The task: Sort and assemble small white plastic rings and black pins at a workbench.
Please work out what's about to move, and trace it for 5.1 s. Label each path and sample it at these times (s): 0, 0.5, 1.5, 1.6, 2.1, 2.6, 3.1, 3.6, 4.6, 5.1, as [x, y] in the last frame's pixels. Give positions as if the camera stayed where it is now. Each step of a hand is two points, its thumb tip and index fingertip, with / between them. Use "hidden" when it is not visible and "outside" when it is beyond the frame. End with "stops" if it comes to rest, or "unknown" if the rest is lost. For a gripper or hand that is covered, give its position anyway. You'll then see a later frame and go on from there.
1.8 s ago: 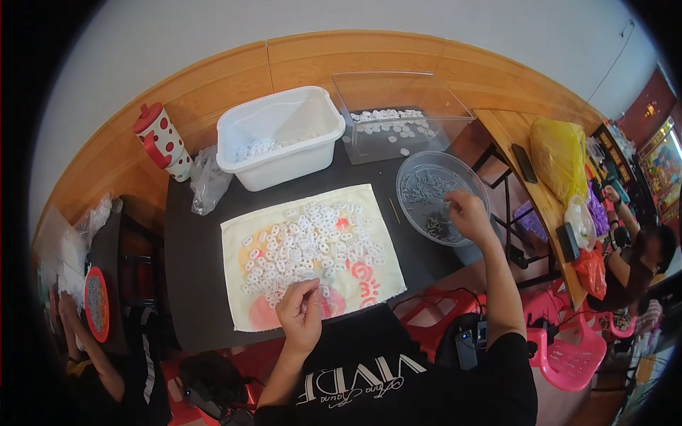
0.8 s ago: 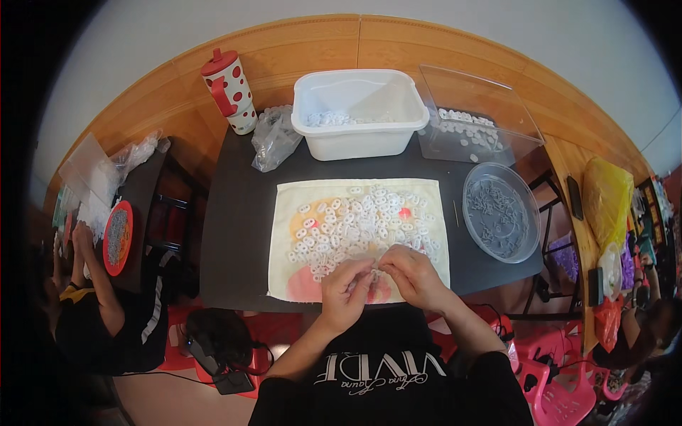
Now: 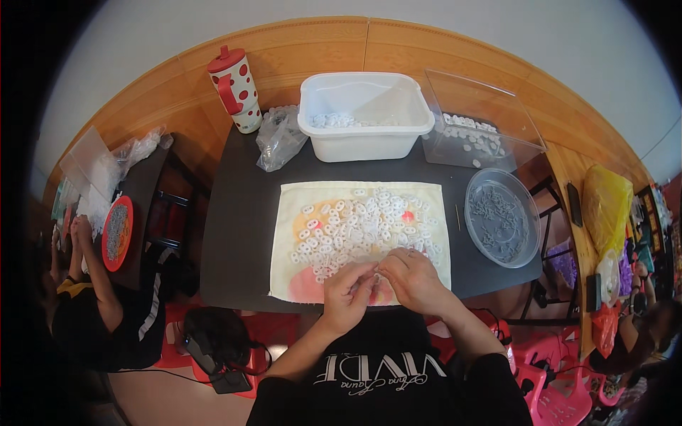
white plastic ring: [376, 271] [379, 275] [374, 270] [375, 271] [378, 276] [389, 284] [387, 283] [385, 280] hidden hidden
left hand: [370, 276]/[375, 263] [369, 277]/[373, 267] [364, 274]/[368, 268] [365, 275]/[369, 269] [369, 279]/[369, 259] [382, 286]/[386, 261] [380, 286]/[387, 266] [379, 284]/[384, 267] [377, 283]/[380, 276] [375, 287]/[381, 282]
right hand: [387, 275]/[384, 270] [413, 257]/[410, 253] [404, 288]/[404, 284] [414, 282]/[412, 275] [413, 288]/[403, 279] [398, 271]/[397, 266] [394, 275]/[390, 270] [394, 275]/[391, 271] [395, 282]/[392, 280] [393, 290]/[391, 287]

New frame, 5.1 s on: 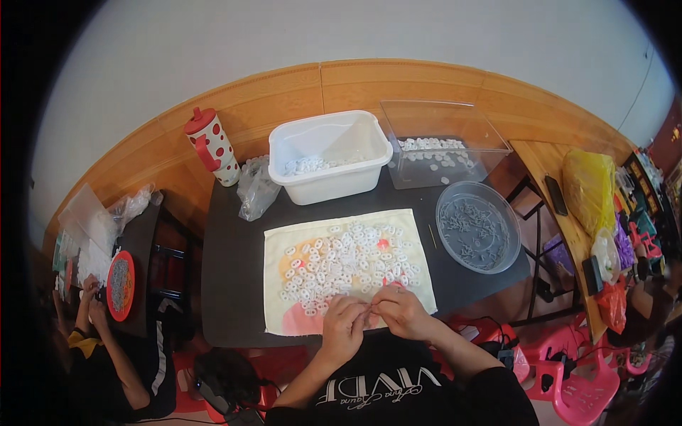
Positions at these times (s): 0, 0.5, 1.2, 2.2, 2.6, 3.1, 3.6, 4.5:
left hand: [363, 313]/[366, 308] [363, 317]/[367, 309] [363, 315]/[367, 309] [357, 343]/[359, 336] [351, 314]/[352, 301] [357, 312]/[358, 301] [353, 305]/[353, 296] [352, 281]/[353, 273]
right hand: [380, 313]/[377, 311] [382, 315]/[377, 313] [383, 313]/[378, 312] [337, 313]/[332, 308] [363, 311]/[362, 304] [474, 240]/[474, 231] [469, 244]/[467, 242] [460, 246]/[459, 241]

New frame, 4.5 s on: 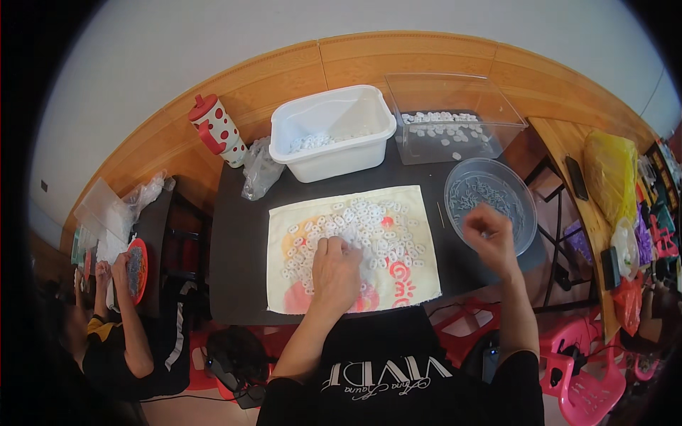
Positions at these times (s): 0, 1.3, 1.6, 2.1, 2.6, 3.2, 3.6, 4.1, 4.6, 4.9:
white plastic ring: hidden [379, 291] [379, 290] [378, 290] [378, 289] [376, 290] [377, 291] [376, 290] [376, 289] [334, 277]
left hand: [355, 260]/[357, 253] [373, 294]/[377, 277] [374, 295]/[376, 277] [375, 294]/[377, 276] [374, 294]/[376, 278] [373, 294]/[373, 277] [372, 295]/[373, 277] [373, 296]/[373, 277] [372, 297]/[370, 282] [332, 284]/[329, 273]
right hand: [469, 227]/[468, 221] [406, 286]/[399, 279] [404, 289]/[396, 279] [384, 286]/[381, 283] [384, 287]/[378, 284] [387, 284]/[381, 277] [385, 288]/[376, 283] [383, 291]/[374, 288] [393, 276]/[388, 269] [389, 283]/[387, 277]

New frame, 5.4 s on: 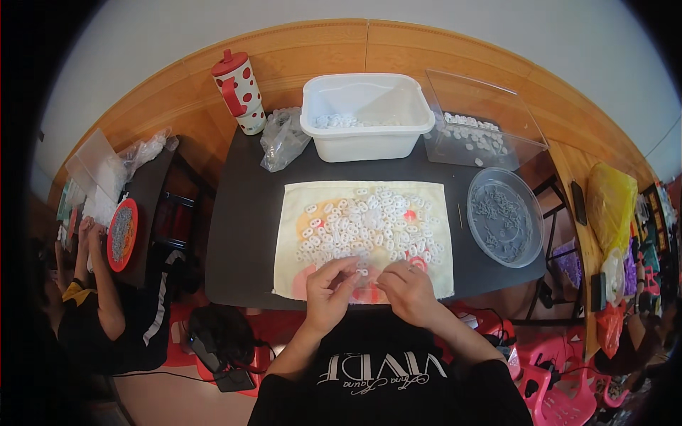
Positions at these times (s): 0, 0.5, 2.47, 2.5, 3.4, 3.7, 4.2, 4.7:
white plastic ring: [362, 273] [379, 278] [387, 279] stops
white plastic ring: hidden hidden [405, 262] [404, 262] [396, 264] [388, 266] [384, 272] [384, 273]
left hand: [357, 277]/[357, 258] [370, 283]/[376, 264] [378, 283]/[383, 264] stops
right hand: [382, 286]/[380, 279] [403, 269]/[400, 265] [406, 270]/[406, 264] [405, 271]/[405, 264] [402, 265]/[399, 261] [396, 267]/[394, 261] [393, 271]/[389, 267] [392, 277]/[387, 270]

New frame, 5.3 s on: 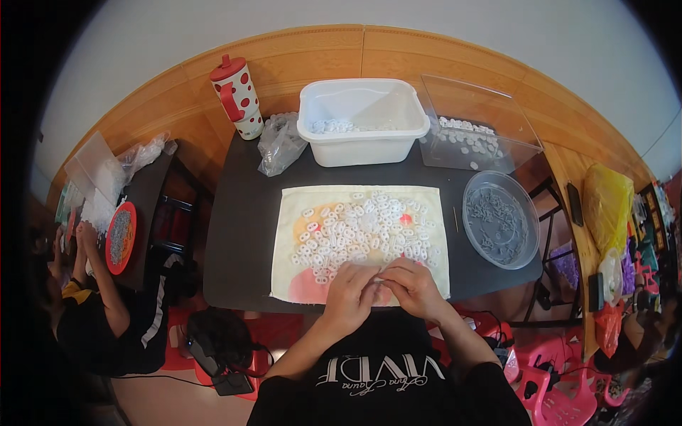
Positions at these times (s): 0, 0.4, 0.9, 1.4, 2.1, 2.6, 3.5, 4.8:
left hand: [371, 284]/[377, 268] [370, 285]/[381, 272] [367, 285]/[379, 273] [375, 298]/[379, 279] [378, 307]/[376, 281] [381, 305]/[376, 278] [383, 306]/[382, 284] [369, 277]/[373, 267]
right hand: [387, 282]/[382, 276] [389, 288]/[381, 282] [390, 294]/[385, 289] [390, 296]/[385, 290] [382, 304]/[379, 291] [416, 263]/[413, 259] [395, 234]/[399, 227] [476, 231]/[474, 229]

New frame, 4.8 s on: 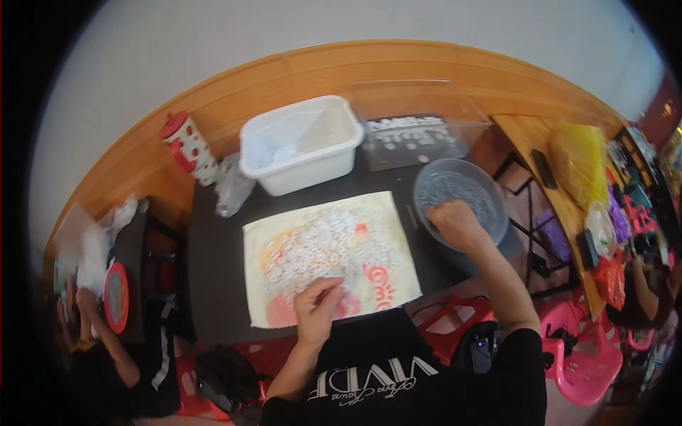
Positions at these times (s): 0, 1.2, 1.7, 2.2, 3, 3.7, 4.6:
white plastic ring: hidden hidden hidden hidden [338, 263] [349, 281] [352, 282]
left hand: [338, 290]/[340, 280] [336, 292]/[344, 284] [334, 283]/[335, 276] [335, 272]/[341, 257] [333, 271]/[335, 264] [343, 284]/[348, 275] [349, 286]/[350, 276]
right hand: [439, 222]/[437, 221] [358, 291]/[357, 286] [378, 285]/[378, 281] [377, 284]/[377, 278] [376, 278]/[374, 274] [360, 278]/[357, 275] [358, 276]/[358, 276]

